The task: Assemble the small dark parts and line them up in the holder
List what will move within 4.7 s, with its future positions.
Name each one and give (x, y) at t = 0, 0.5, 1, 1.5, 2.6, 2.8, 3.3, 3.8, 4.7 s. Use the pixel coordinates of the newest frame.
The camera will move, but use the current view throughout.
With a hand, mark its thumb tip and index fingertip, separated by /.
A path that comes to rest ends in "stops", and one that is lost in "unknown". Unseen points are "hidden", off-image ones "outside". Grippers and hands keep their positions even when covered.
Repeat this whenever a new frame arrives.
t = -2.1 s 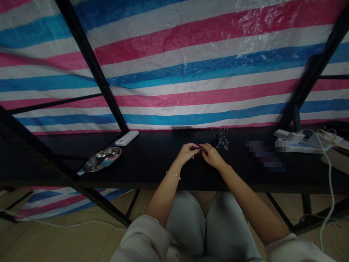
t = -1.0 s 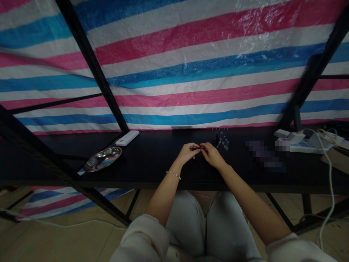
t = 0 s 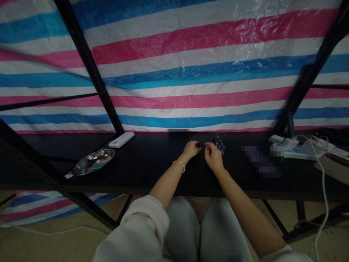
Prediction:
small dark vial: hidden hidden hidden hidden hidden hidden (200, 152) (186, 146) (188, 145)
left hand: (201, 149)/(199, 149) (201, 152)/(199, 151) (197, 156)/(196, 153) (192, 167)/(190, 164) (210, 151)/(207, 151) (210, 151)/(208, 151) (204, 155)/(203, 158) (190, 147)/(189, 145) (193, 146)/(191, 145)
right hand: (208, 149)/(204, 144) (209, 148)/(206, 144) (209, 148)/(206, 144) (230, 135)/(227, 133) (213, 149)/(214, 151) (213, 149)/(215, 152) (214, 150)/(214, 153) (200, 147)/(198, 146) (195, 147)/(192, 143)

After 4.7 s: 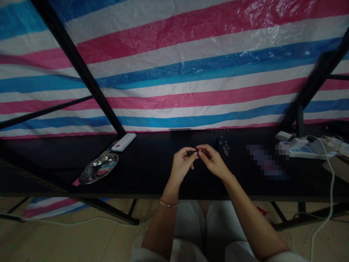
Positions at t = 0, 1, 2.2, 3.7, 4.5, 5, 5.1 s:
small spray pump insert: hidden hidden hidden (226, 150) (211, 149) (204, 150) (203, 150)
left hand: (198, 153)/(196, 151) (197, 153)/(196, 151) (198, 155)/(198, 153) (214, 152)/(213, 146) (200, 147)/(200, 145) (198, 148)/(198, 147) (198, 148)/(197, 147)
right hand: (200, 154)/(196, 149) (221, 149)/(218, 139) (232, 149)/(233, 142) (227, 151)/(228, 153) (213, 154)/(210, 151) (208, 154)/(204, 151) (208, 154)/(203, 151)

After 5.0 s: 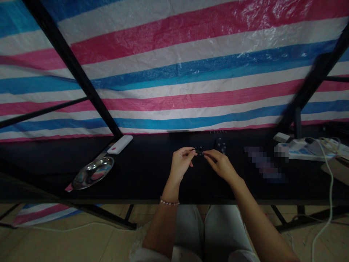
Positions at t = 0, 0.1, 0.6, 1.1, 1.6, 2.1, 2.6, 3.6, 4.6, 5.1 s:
small dark vial: hidden hidden hidden hidden hidden hidden hidden hidden (199, 149) (188, 153)
small spray pump insert: (202, 153) (201, 153) (197, 153) (189, 153) (188, 149) (189, 148) (189, 148) (189, 148) hidden hidden
small spray pump insert: hidden hidden hidden hidden hidden hidden hidden (222, 147) (218, 146) (201, 147)
left hand: (196, 151)/(195, 150) (195, 151)/(195, 150) (199, 156)/(198, 154) (193, 155)/(192, 153) (190, 156)/(191, 155) (191, 156)/(191, 157) (190, 159)/(189, 157) (214, 153)/(216, 145) (205, 148)/(205, 149) (195, 150)/(191, 152)
right hand: (206, 157)/(202, 154) (206, 157)/(201, 154) (202, 161)/(193, 148) (210, 156)/(202, 144) (225, 151)/(219, 146) (230, 152)/(225, 145) (226, 151)/(230, 144) (222, 150)/(223, 150) (219, 149)/(218, 148) (206, 152)/(201, 147)

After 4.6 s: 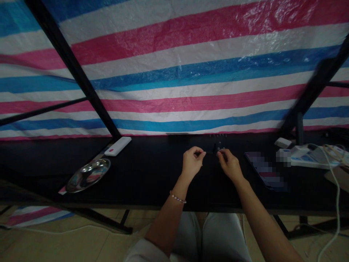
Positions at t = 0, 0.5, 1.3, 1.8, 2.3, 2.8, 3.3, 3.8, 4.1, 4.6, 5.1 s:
small dark vial: (198, 154) (187, 157) (186, 158) (186, 158) (186, 157) (187, 158) (191, 158) (193, 158) (193, 158) (193, 158) (178, 156)
small spray pump insert: (218, 151) (201, 151) (199, 153) (199, 153) (199, 153) (201, 153) (200, 154) (198, 155) (198, 155) (197, 156) (180, 155)
left hand: (205, 153)/(204, 154) (194, 154)/(190, 156) (193, 156)/(190, 157) (193, 156)/(190, 157) (193, 156)/(189, 157) (193, 156)/(190, 155) (198, 159)/(194, 158) (198, 160)/(196, 158) (199, 159)/(196, 157) (201, 159)/(198, 156) (183, 158)/(182, 156)
right hand: (218, 154)/(217, 152) (206, 157)/(200, 151) (205, 158)/(200, 152) (204, 158)/(199, 153) (205, 158)/(199, 153) (208, 160)/(200, 148) (207, 161)/(198, 149) (205, 163)/(195, 149) (204, 163)/(194, 149) (202, 163)/(192, 150) (228, 148)/(224, 142)

